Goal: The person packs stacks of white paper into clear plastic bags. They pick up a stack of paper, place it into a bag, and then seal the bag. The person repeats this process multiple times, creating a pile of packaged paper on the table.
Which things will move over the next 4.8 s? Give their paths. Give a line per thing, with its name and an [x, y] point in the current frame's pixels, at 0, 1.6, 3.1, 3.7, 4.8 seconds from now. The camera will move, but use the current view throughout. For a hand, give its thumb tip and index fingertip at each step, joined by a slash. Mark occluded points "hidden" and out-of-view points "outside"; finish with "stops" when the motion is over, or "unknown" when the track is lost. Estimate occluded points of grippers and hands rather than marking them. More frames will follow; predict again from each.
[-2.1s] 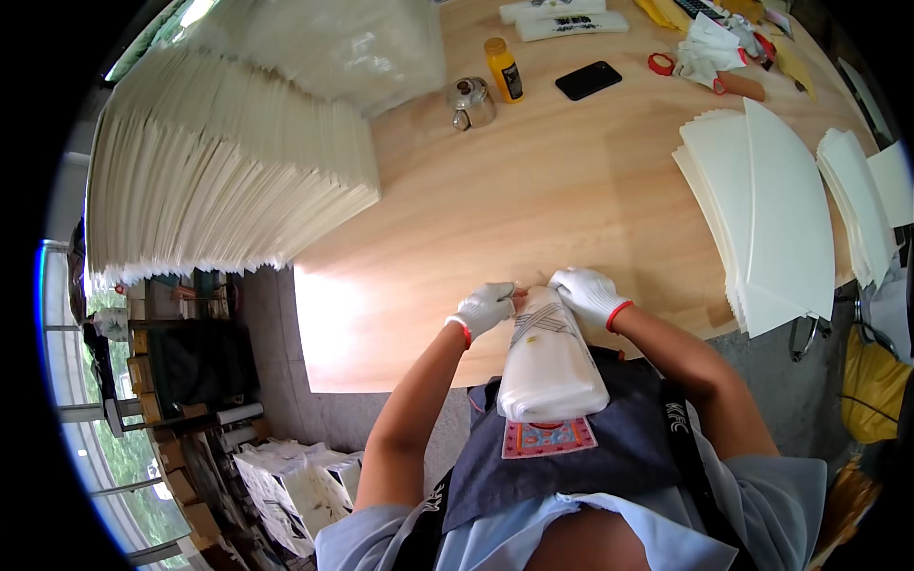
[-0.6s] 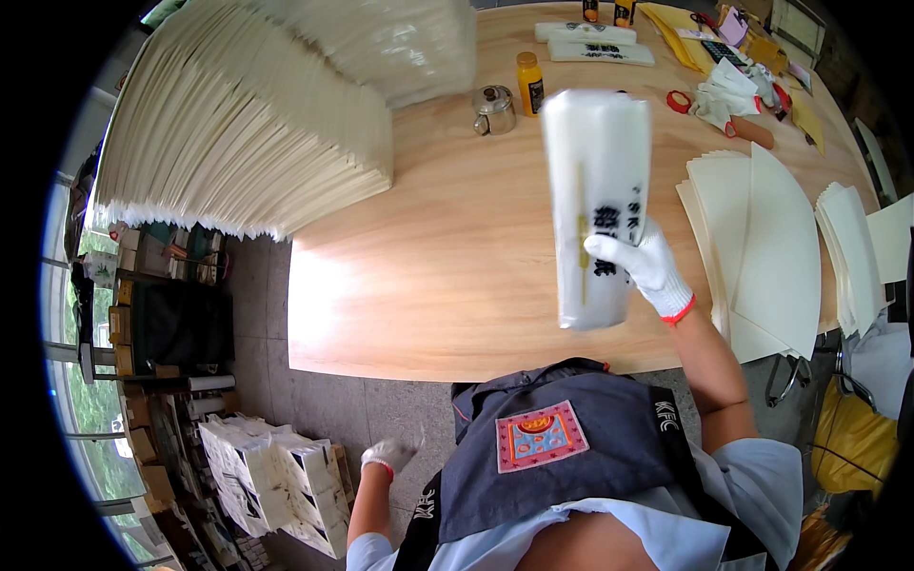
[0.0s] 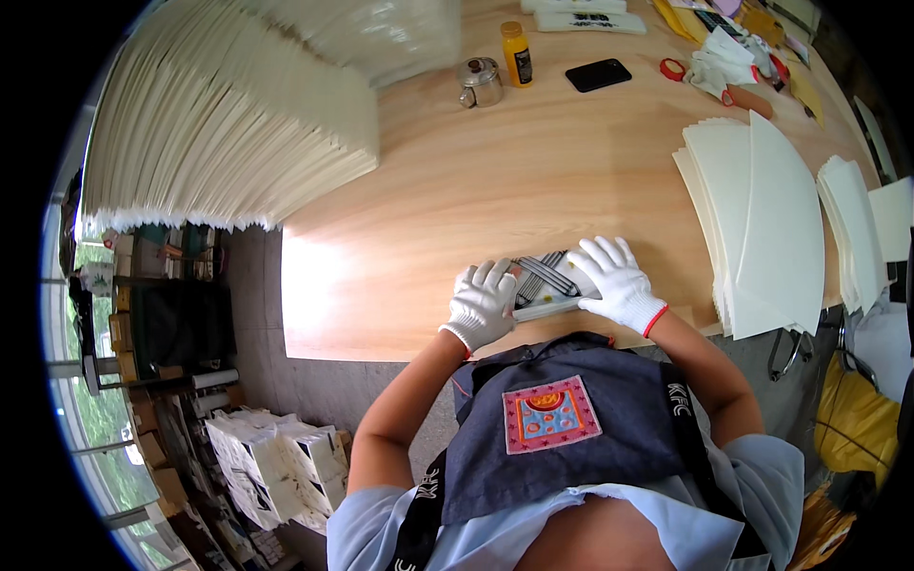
bundle of printed plastic bags: [546, 283] [534, 263] [339, 416] [277, 398] [593, 123]
left hand: [508, 307]/[514, 274] [541, 312]/[544, 285] [375, 471]/[356, 456] [183, 458]/[188, 437] [452, 115]/[464, 110]
right hand: [582, 301]/[577, 254] [616, 291]/[615, 277] [568, 296]/[563, 294] [569, 295]/[564, 291] [662, 301]/[638, 291]

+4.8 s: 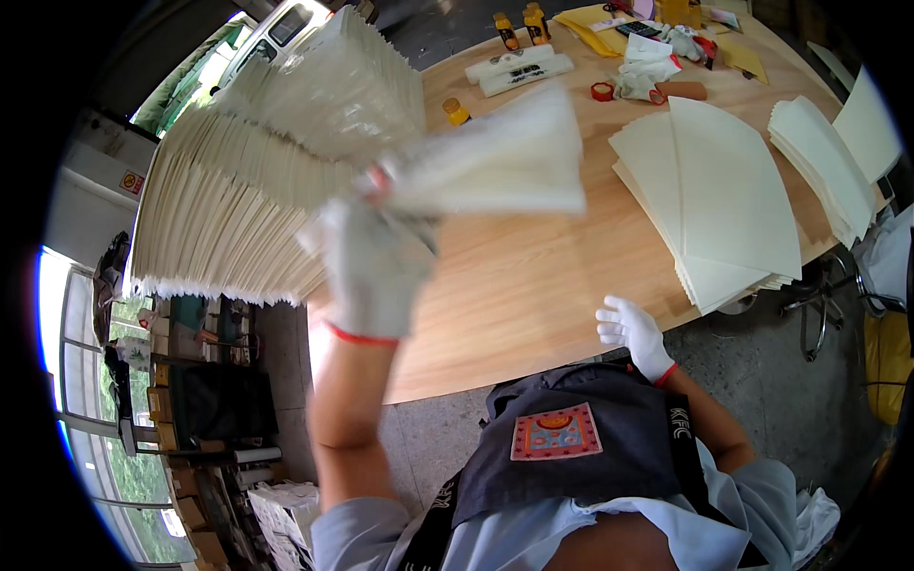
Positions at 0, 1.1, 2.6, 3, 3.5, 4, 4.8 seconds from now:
bundle of printed plastic bags: [486, 164] [529, 253] stops
left hand: [370, 189]/[377, 184] [557, 361]/[546, 316] [536, 348]/[527, 313] [537, 351]/[529, 304] [498, 338]/[487, 311] [482, 335]/[473, 312] [475, 370]/[470, 349]
right hand: [627, 300]/[608, 299] [541, 301]/[530, 271] [557, 307]/[548, 276] [628, 313]/[640, 282] [672, 461]/[680, 446] [684, 472]/[688, 471] [648, 449]/[651, 445]

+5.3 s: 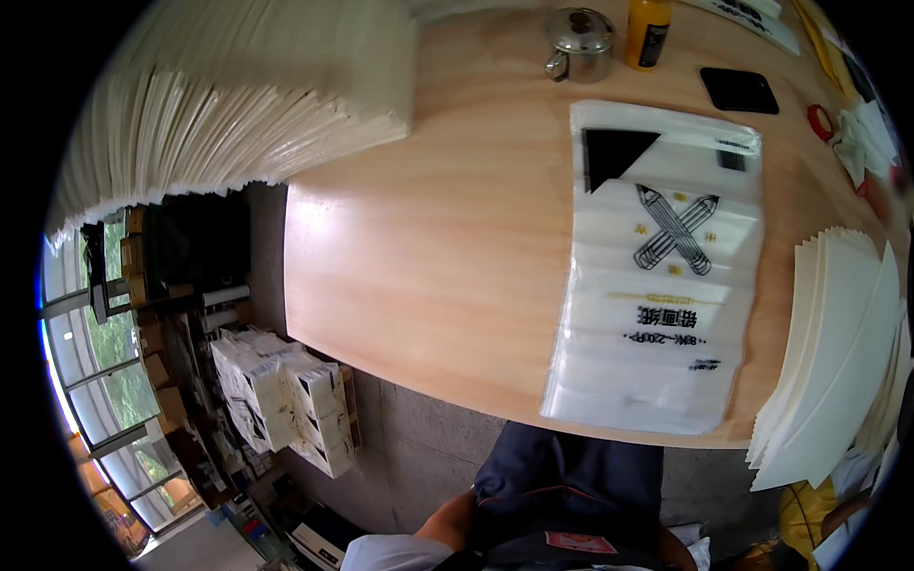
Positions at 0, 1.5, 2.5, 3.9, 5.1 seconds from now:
clear plastic bag with pencil print: hidden hidden [666, 296] [661, 300] [674, 453]
left hand: [509, 464]/[504, 454] [477, 435]/[474, 422] [638, 380]/[638, 358] [636, 359]/[636, 350] [682, 512]/[700, 510]
right hand: [640, 449]/[638, 447] [584, 465]/[599, 439] [616, 469]/[628, 453] [654, 451]/[658, 434] [661, 441]/[673, 420]

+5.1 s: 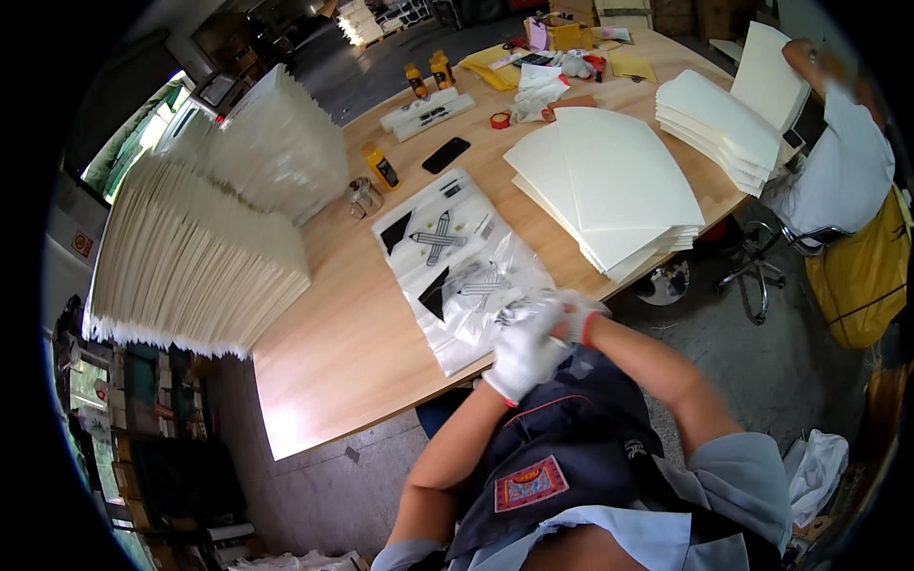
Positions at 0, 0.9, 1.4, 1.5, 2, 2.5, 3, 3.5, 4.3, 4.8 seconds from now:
clear plastic bag with pencil print: [493, 297] [506, 292] [477, 299] [487, 301] [440, 271] [480, 259] [478, 326] [501, 370] [491, 330] [351, 365]
thin stack of white paper: [621, 174] [619, 165] [583, 275] [598, 260] [525, 308] [511, 304] [484, 337] [503, 369] [488, 319] [348, 355]
left hand: [563, 326]/[567, 307] [556, 265]/[567, 263] [528, 309]/[517, 289] [582, 335]/[569, 288] [425, 257]/[434, 231] [546, 364]/[563, 341] [538, 404]/[535, 395] [487, 486]/[486, 490] [462, 422]/[451, 420] [327, 438]/[328, 442]
right hand: [514, 321]/[511, 307] [621, 220]/[624, 212] [631, 283]/[614, 274] [605, 291]/[596, 274] [607, 337]/[618, 324] [523, 319]/[512, 308] [565, 359]/[568, 336] [612, 432]/[625, 425] [590, 332]/[590, 325] [418, 376]/[418, 379]

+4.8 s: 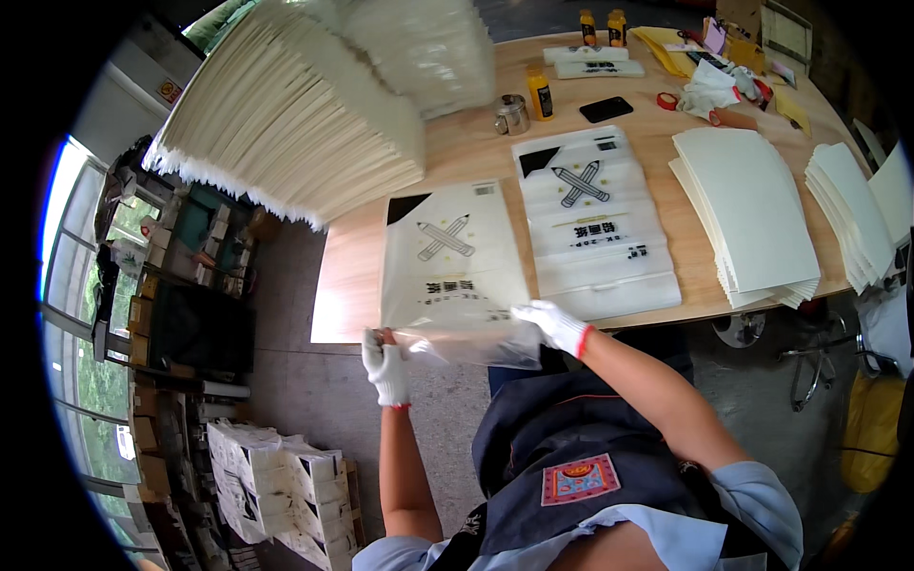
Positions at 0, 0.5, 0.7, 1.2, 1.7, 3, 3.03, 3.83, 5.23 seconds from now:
clear plastic bag with pencil print: [593, 223] [593, 223] [593, 223] [597, 224] [594, 227] [665, 270] [663, 272] [608, 291] [621, 277]
thin stack of white paper: [745, 210] [745, 210] [745, 210] [745, 210] [745, 210] [763, 210] [766, 210] [725, 264] [624, 289]
left hand: [390, 336]/[390, 341] [495, 326]/[483, 297] [496, 309]/[484, 279] [594, 282]/[591, 281] [573, 222]/[578, 219] [686, 275]/[693, 260] [690, 271]/[696, 260] [699, 353]/[694, 300] [625, 367]/[639, 361]
right hand: [514, 310]/[509, 312] [547, 380]/[540, 378] [574, 372]/[566, 372] [599, 371]/[591, 370] [604, 258]/[596, 268] [750, 285]/[754, 277] [748, 288]/[753, 280] [717, 318]/[723, 311] [655, 366]/[666, 340]

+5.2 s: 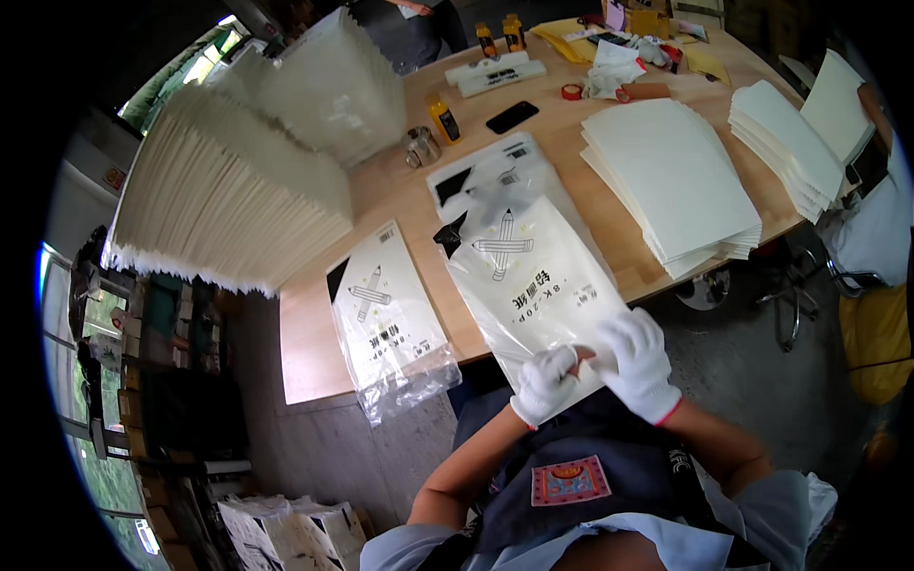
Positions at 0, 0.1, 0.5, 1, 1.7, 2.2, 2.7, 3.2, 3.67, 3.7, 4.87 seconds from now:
clear plastic bag with pencil print: [531, 283] [540, 300] [546, 336] [543, 297] [365, 317] [387, 314] stops
thin stack of white paper: [543, 293] [554, 314] [549, 337] [541, 286] [364, 307] [384, 305] stops
left hand: [573, 365]/[585, 356] [572, 385]/[578, 375] [510, 448]/[503, 449] [504, 431]/[498, 431] [353, 380]/[350, 369] [380, 381]/[358, 361] [555, 303]/[540, 292] [526, 286]/[528, 282] [512, 237]/[511, 231] [504, 230]/[503, 223] [589, 279]/[594, 269]
right hand: [601, 357]/[605, 330] [622, 330]/[627, 308] [641, 417]/[653, 419] [642, 391]/[645, 396] [453, 330]/[452, 330] [464, 399]/[464, 399] [522, 376]/[533, 381] [546, 349]/[540, 354] [542, 251]/[542, 251] [547, 258]/[548, 259] [673, 260]/[671, 243]

